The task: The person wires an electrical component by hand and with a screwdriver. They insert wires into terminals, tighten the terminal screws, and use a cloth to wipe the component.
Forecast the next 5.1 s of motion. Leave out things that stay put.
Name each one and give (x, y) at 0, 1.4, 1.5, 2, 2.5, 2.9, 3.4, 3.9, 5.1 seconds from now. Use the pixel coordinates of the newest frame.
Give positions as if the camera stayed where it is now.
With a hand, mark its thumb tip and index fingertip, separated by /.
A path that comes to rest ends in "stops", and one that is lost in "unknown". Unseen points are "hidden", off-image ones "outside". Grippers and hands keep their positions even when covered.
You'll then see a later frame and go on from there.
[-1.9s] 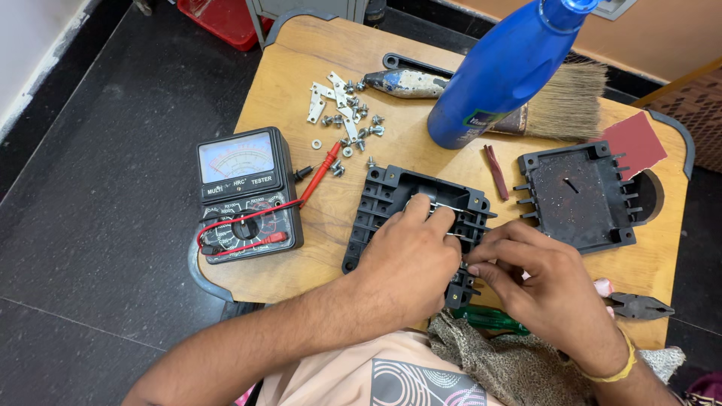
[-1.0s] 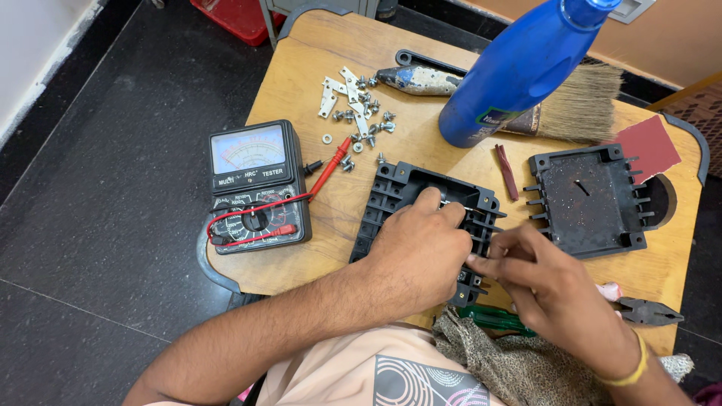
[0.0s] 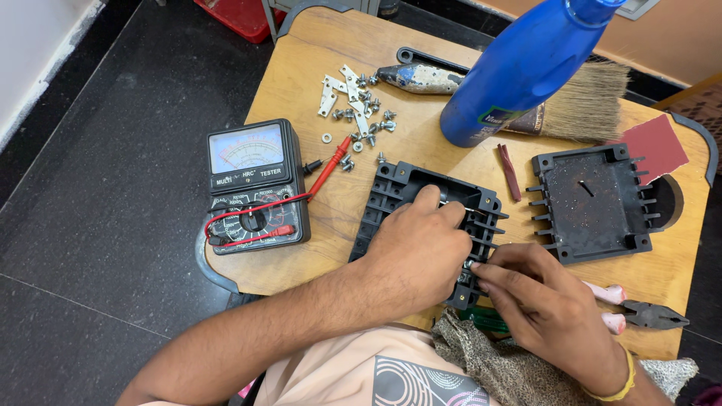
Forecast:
small silver terminal screw with washer: (469, 265) (469, 261) (467, 261) (467, 258) (486, 259) (480, 264) (478, 262) (502, 273) (475, 255)
left hand: (445, 267)/(444, 258) (438, 268)/(441, 257) (440, 267)/(444, 258) (444, 263)/(447, 253) (436, 266)/(443, 258) (442, 262)/(443, 255) (462, 255)/(460, 240) (432, 258)/(441, 245) (451, 258)/(449, 251)
right hand: (485, 288)/(477, 267) (492, 284)/(481, 260) (487, 286)/(475, 261) (488, 276)/(475, 258) (497, 263)/(499, 248) (493, 274)/(495, 264) (488, 273)/(489, 262) (515, 283)/(520, 272) (487, 270)/(486, 256)

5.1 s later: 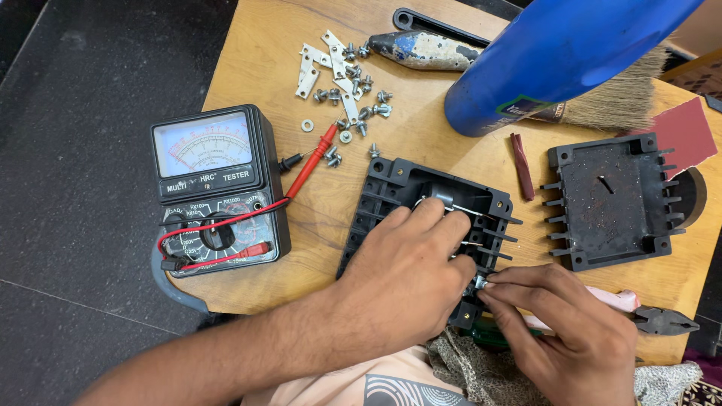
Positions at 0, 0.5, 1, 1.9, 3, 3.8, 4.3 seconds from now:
left hand: (451, 292)/(450, 280) (454, 285)/(454, 271) (457, 284)/(454, 270) (455, 285)/(455, 267) (456, 288)/(461, 270) (458, 280)/(459, 270) (439, 291)/(453, 274)
right hand: (493, 299)/(494, 286) (481, 296)/(485, 284) (485, 296)/(495, 280) (487, 301)/(486, 279) (489, 303)/(486, 281) (488, 297)/(485, 279) (485, 304)/(480, 277)

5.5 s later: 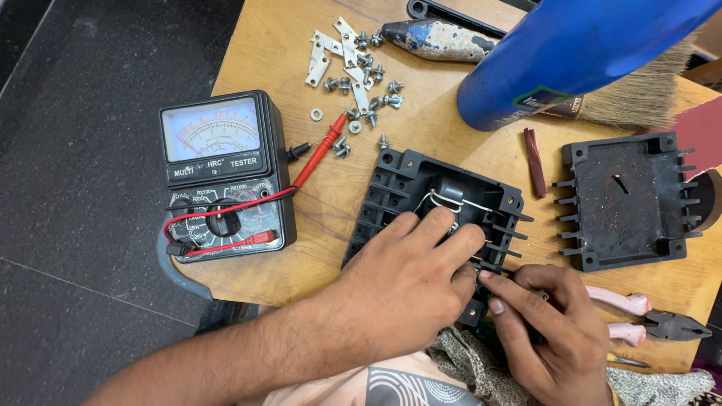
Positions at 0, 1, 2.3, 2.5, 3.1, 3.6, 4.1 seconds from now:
left hand: (451, 303)/(445, 286) (454, 290)/(454, 272) (471, 282)/(462, 268) (474, 284)/(466, 267) (472, 288)/(464, 265) (471, 279)/(463, 267) (466, 277)/(468, 260)
right hand: (498, 301)/(493, 271) (486, 308)/(486, 276) (518, 304)/(515, 282) (518, 306)/(514, 283) (521, 305)/(518, 284) (508, 314)/(493, 278) (505, 310)/(491, 276)

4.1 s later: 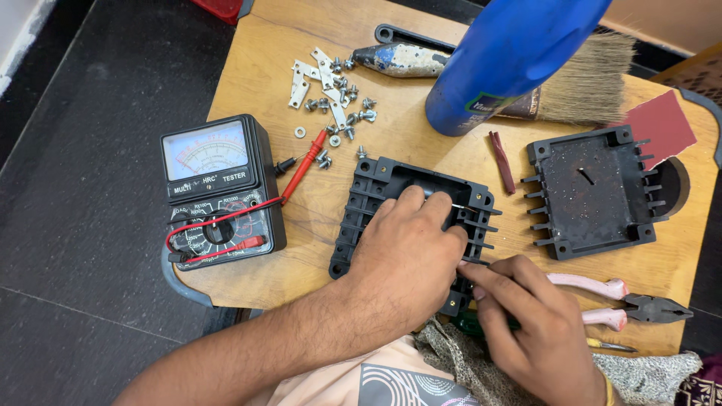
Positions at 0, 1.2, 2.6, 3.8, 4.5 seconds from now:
green-handled screwdriver with yellow shaft: (470, 323) outside (667, 318) (657, 317) (653, 319)
right hand: (484, 297)/(468, 266) outside outside/(706, 320) (645, 298)/(701, 283) (608, 290)/(674, 279)

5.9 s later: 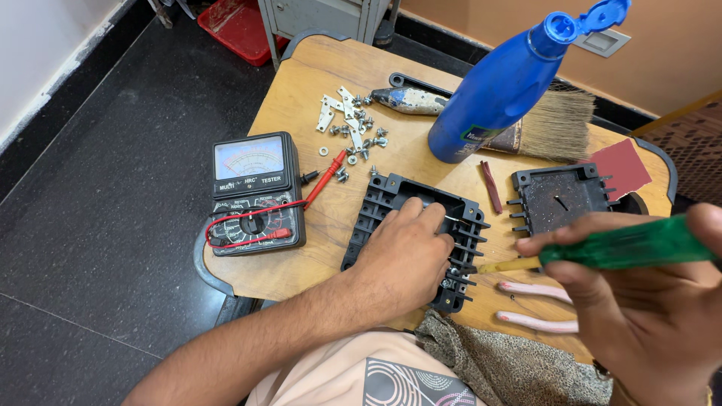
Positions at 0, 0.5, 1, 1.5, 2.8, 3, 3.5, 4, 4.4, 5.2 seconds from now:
green-handled screwdriver with yellow shaft: (570, 255) (571, 264) (637, 278) (596, 284) (595, 288) (595, 288) (600, 292) (602, 291) (599, 291) (597, 296)
left hand: (441, 269)/(438, 257) (445, 269)/(436, 259) (448, 270)/(435, 261) (447, 270)/(436, 262) (438, 282)/(438, 274) (432, 285)/(440, 275) (429, 291)/(444, 273) stops
right hand: (564, 263)/(642, 205) (566, 258)/(587, 245) (654, 271)/(658, 254) (600, 277)/(614, 263) (593, 281)/(607, 264) (597, 281)/(616, 265) (606, 286)/(620, 271) (612, 284)/(623, 274) (607, 284)/(616, 275) (609, 287)/(614, 282)

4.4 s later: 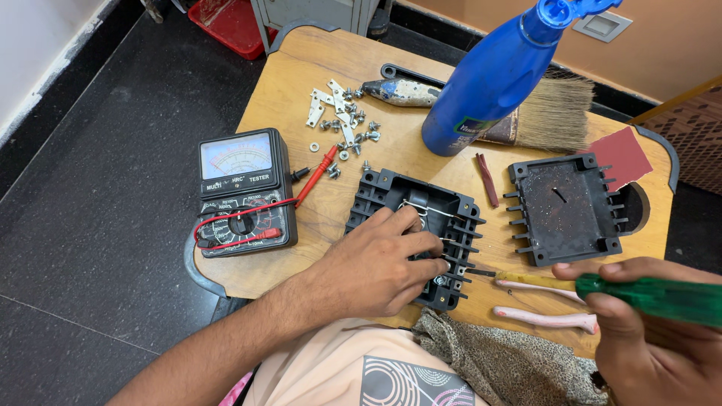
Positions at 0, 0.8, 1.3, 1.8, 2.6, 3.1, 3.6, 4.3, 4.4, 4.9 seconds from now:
green-handled screwdriver with yellow shaft: (596, 289) (594, 293) (590, 287) (590, 282) (591, 291) (589, 302) (597, 308) (584, 302) (580, 296) (553, 275)
left hand: (420, 286)/(438, 270) (420, 286)/(438, 269) (421, 287)/(440, 269) (421, 286)/(439, 268) (420, 288)/(438, 272) (420, 286)/(440, 273) (422, 284)/(442, 272) (423, 287)/(417, 278) (422, 288)/(416, 277) (420, 276)/(426, 260)
right hand: (604, 282)/(614, 272) (607, 284)/(612, 278) (600, 286)/(606, 270) (602, 269)/(608, 271) (610, 291)/(612, 271) (614, 305)/(618, 286) (621, 318)/(619, 301) (609, 299)/(610, 286) (594, 293)/(603, 272) (565, 273)/(586, 239)

